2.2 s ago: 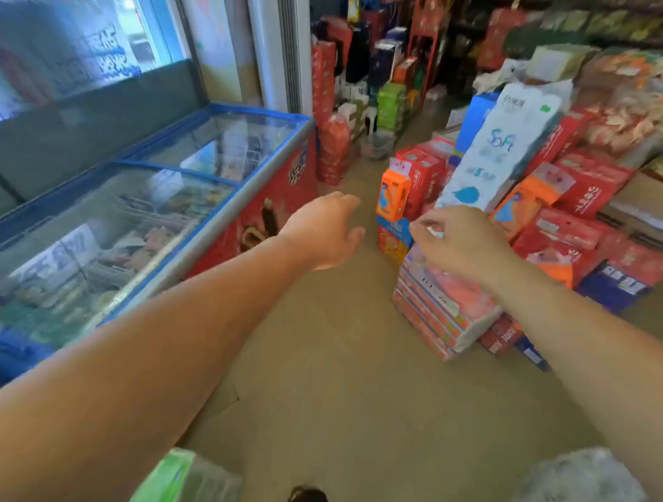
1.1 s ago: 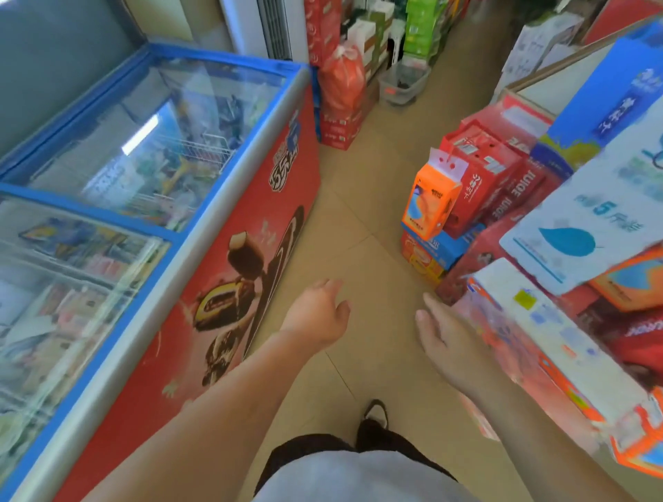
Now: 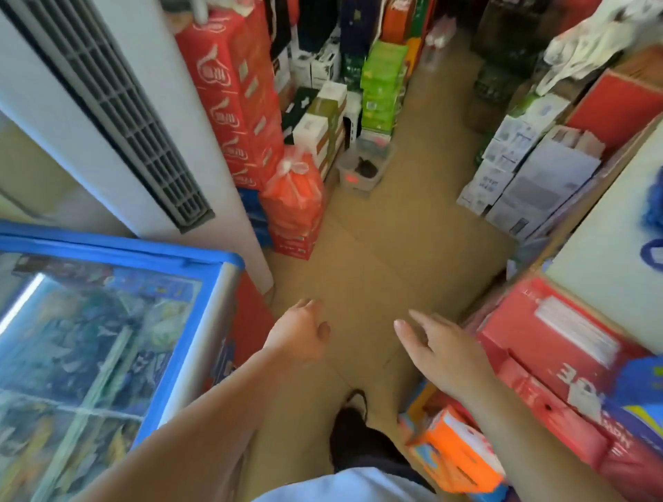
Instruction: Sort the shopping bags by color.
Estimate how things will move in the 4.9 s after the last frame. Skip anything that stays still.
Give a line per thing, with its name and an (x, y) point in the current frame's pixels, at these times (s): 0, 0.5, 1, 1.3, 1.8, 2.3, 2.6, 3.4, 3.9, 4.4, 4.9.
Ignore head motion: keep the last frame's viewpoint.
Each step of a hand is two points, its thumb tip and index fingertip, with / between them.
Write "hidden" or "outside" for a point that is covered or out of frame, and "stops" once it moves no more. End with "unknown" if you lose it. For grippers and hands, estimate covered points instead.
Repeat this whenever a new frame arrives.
left hand: (327, 321)/(320, 299) (363, 178)/(358, 168) (453, 125)/(450, 123) (533, 115)/(532, 113) (645, 109)/(650, 111) outside outside outside outside outside outside
right hand: (399, 323)/(410, 312) (415, 191)/(421, 192) (487, 140)/(488, 151) (558, 131)/(557, 141) outside/(662, 140) outside outside outside outside outside outside

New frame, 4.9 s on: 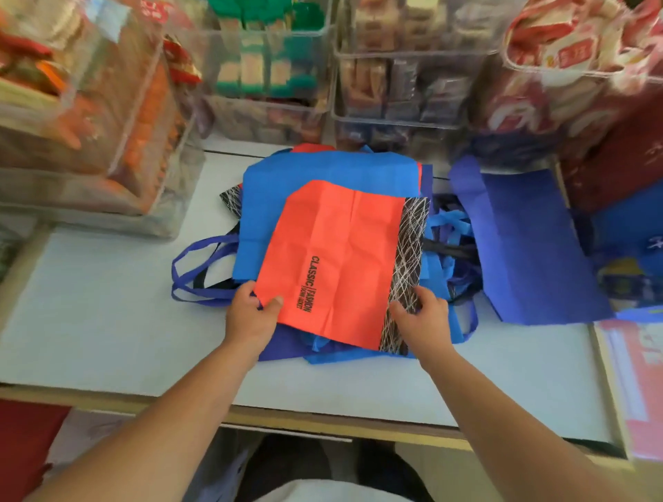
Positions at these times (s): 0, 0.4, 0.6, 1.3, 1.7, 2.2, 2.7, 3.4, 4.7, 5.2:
red tote bag with patterned trim: (340, 264) (343, 292) (395, 312) (425, 349) (444, 387) (413, 378) stops
light blue tote bag: (306, 176) (306, 176) (306, 176) (306, 176) (306, 176) (306, 176) (314, 218) (212, 307) (125, 311) (125, 311)
purple tote bag: (285, 345) (285, 345) (285, 345) (285, 345) (285, 345) (285, 345) (285, 345) (285, 345) (253, 218) (347, 236)
left hand: (279, 298)/(267, 287) (306, 371)/(306, 360) (428, 484)/(422, 492) (358, 335)/(352, 349) (326, 350)/(320, 325) (296, 295)/(298, 278) (246, 260)/(225, 261) (93, 395)/(100, 401) (197, 255)/(194, 268) (319, 271)/(322, 280)
right hand: (391, 301)/(414, 286) (413, 331)/(433, 305) (389, 362)/(397, 332) (440, 372)/(446, 350) (381, 360)/(391, 335) (349, 324)/(362, 299) (359, 300)/(364, 293) (221, 323)/(237, 306) (348, 331)/(357, 315) (415, 228)/(404, 234)

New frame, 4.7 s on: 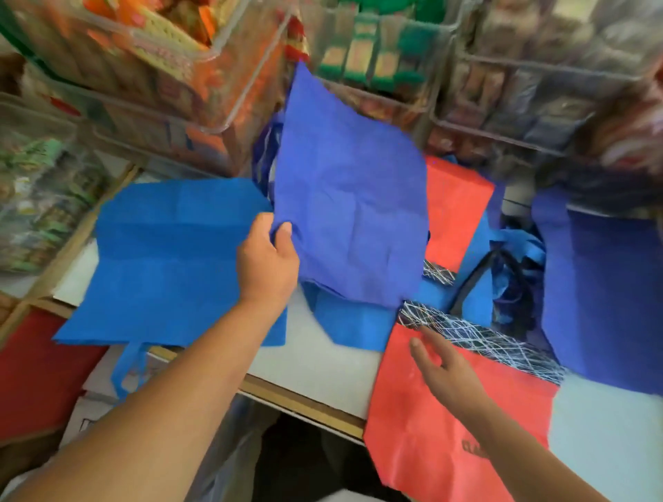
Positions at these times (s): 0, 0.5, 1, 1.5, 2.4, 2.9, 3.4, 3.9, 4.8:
purple tote bag: (352, 202) (451, 242) (589, 280) (606, 317) (599, 294) stops
red tote bag with patterned trim: (454, 212) (454, 212) (454, 212) (454, 212) (423, 199) (417, 282) (460, 409) (482, 412) (493, 391)
light blue tote bag: (347, 321) (347, 321) (347, 321) (347, 321) (347, 321) (347, 321) (347, 321) (347, 321) (311, 247)
left hand: (283, 227)/(279, 239) (408, 271)/(409, 281) (537, 313)/(522, 313) (533, 350)/(542, 341) (407, 241)/(396, 255) (354, 303)/(349, 308) (369, 404)/(363, 393) (336, 322)/(322, 310) (219, 310)/(218, 319)
right hand: (410, 340)/(417, 326) (524, 249)/(504, 253) outside/(655, 359) (588, 347)/(591, 324) (470, 324)/(464, 304) (483, 305)/(502, 287) (530, 487)/(549, 445) (417, 403)/(421, 375) (335, 319)/(345, 294)

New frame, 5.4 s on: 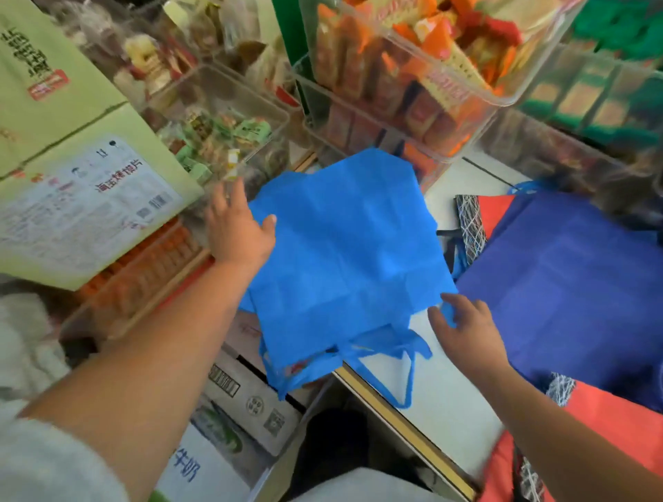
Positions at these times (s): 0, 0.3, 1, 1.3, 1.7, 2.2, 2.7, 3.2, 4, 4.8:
light blue tote bag: (347, 254) (338, 258) (312, 270) (306, 262) stops
purple tote bag: (575, 285) (575, 285) (575, 285) (575, 285) (536, 292) (515, 242) (519, 279) outside outside outside
red tote bag with patterned trim: hidden hidden hidden hidden hidden outside outside outside (587, 308) (620, 247)
left hand: (275, 218)/(241, 186) (287, 323)/(265, 321) (325, 298)/(309, 271) (410, 333)/(399, 310) (497, 303)/(467, 285) (483, 238)/(500, 238) (534, 350)/(549, 344) outside (531, 343)/(503, 320) (540, 259)/(536, 264)
right hand: (434, 309)/(442, 295) (418, 297)/(433, 278) (397, 324)/(402, 310) (480, 349)/(475, 340) (584, 449)/(587, 444) (587, 404)/(586, 402) outside/(643, 356) outside outside outside

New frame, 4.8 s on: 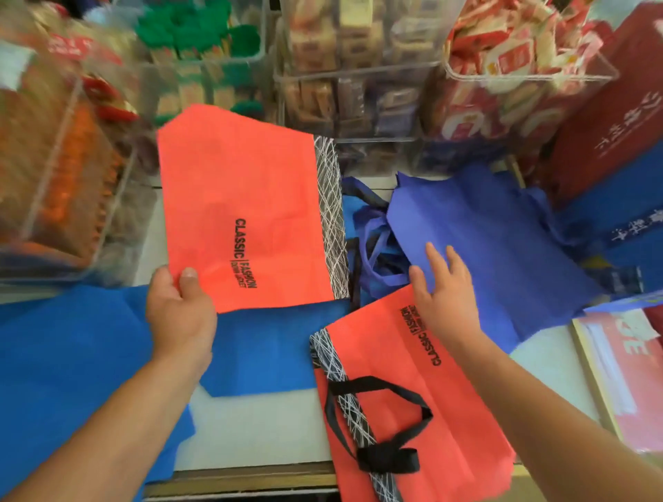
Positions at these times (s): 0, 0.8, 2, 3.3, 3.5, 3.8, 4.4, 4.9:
red tote bag with patterned trim: (252, 212) (390, 393) (408, 389) (342, 363) stops
light blue tote bag: (264, 347) (264, 347) (264, 347) (70, 453) (14, 450) outside (33, 456) (30, 460)
left hand: (185, 269)/(193, 272) (342, 467)/(346, 483) (214, 381)/(193, 366) outside outside outside (81, 489)/(67, 467) (85, 482)/(74, 464)
right hand: (415, 271)/(428, 250) (478, 409)/(475, 415) (323, 389)/(335, 364) (187, 386)/(203, 380) (131, 429)/(141, 388) (96, 448)/(111, 438) (120, 375)/(134, 365) (123, 429)/(149, 421)

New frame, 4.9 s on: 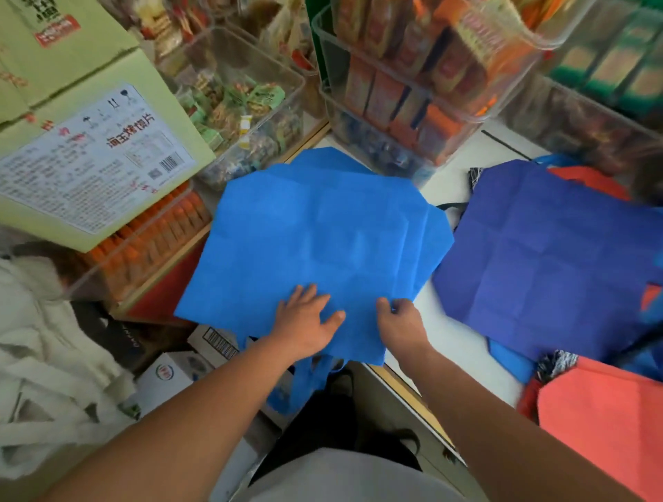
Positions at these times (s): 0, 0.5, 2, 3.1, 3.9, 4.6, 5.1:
light blue tote bag: (300, 264) (294, 248) stops
purple tote bag: (549, 264) (549, 264) (662, 329) outside stops
red tote bag with patterned trim: hidden hidden outside (601, 247) (583, 265) outside outside
left hand: (341, 310)/(326, 290) (457, 305)/(445, 289) (629, 349)/(640, 338) (513, 294)/(507, 291) (505, 288)/(514, 297) outside (505, 334)/(503, 336)
right hand: (383, 298)/(387, 306) (580, 372)/(571, 388) outside (596, 389)/(574, 373) (641, 389)/(638, 378) outside (568, 438)/(579, 418)

